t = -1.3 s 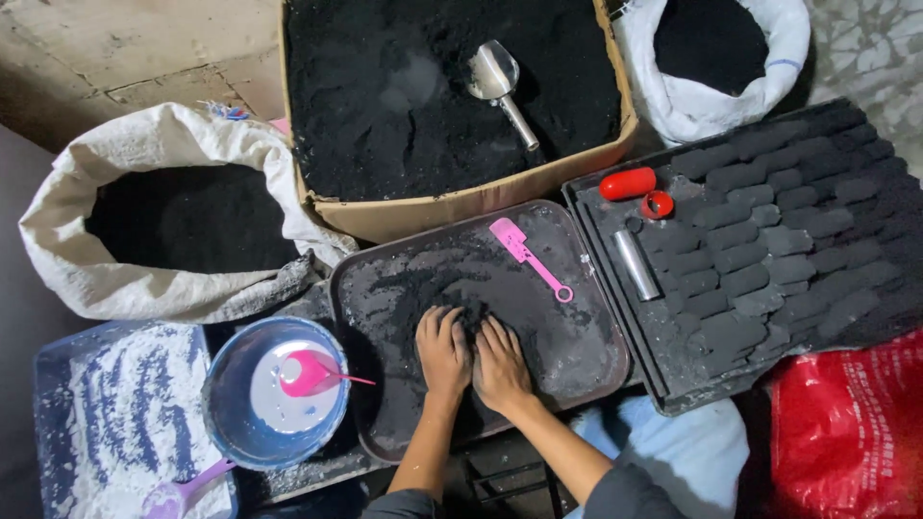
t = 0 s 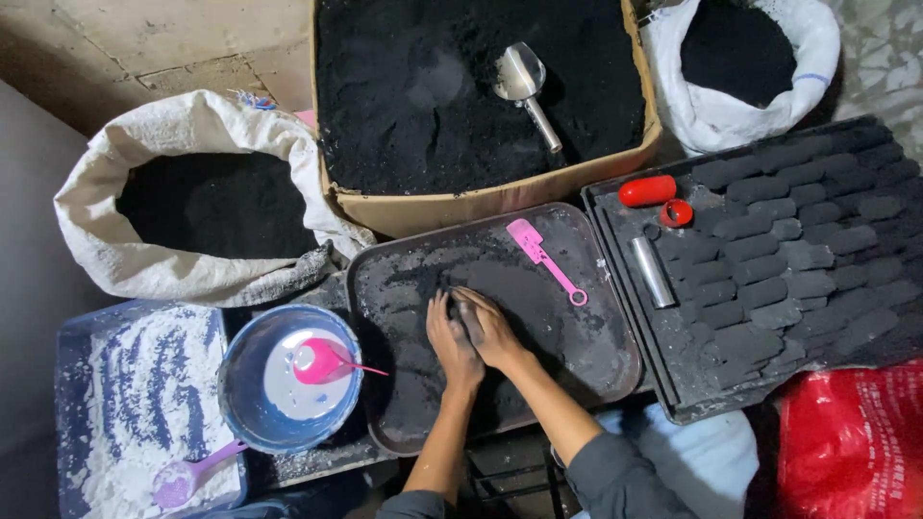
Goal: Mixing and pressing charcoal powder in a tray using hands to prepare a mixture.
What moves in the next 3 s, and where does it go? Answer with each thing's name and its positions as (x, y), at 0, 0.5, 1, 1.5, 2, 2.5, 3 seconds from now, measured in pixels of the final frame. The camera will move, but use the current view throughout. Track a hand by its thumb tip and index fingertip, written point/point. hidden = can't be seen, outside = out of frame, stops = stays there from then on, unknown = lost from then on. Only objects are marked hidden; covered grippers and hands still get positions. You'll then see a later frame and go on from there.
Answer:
black charcoal powder mixture: (456, 320) (473, 318) (471, 320) (480, 327) (457, 332) (467, 333) (449, 331)
left hand: (447, 318)/(444, 292) (463, 298)/(464, 308) (455, 296)/(465, 311) (454, 325)/(453, 307) (457, 347)/(442, 320) (453, 351)/(448, 328) (445, 349)/(423, 320)
right hand: (463, 309)/(453, 296) (484, 306)/(484, 283) (473, 296)/(467, 292) (494, 316)/(497, 317) (449, 324)/(452, 293) (468, 352)/(474, 343) (434, 329)/(421, 299)

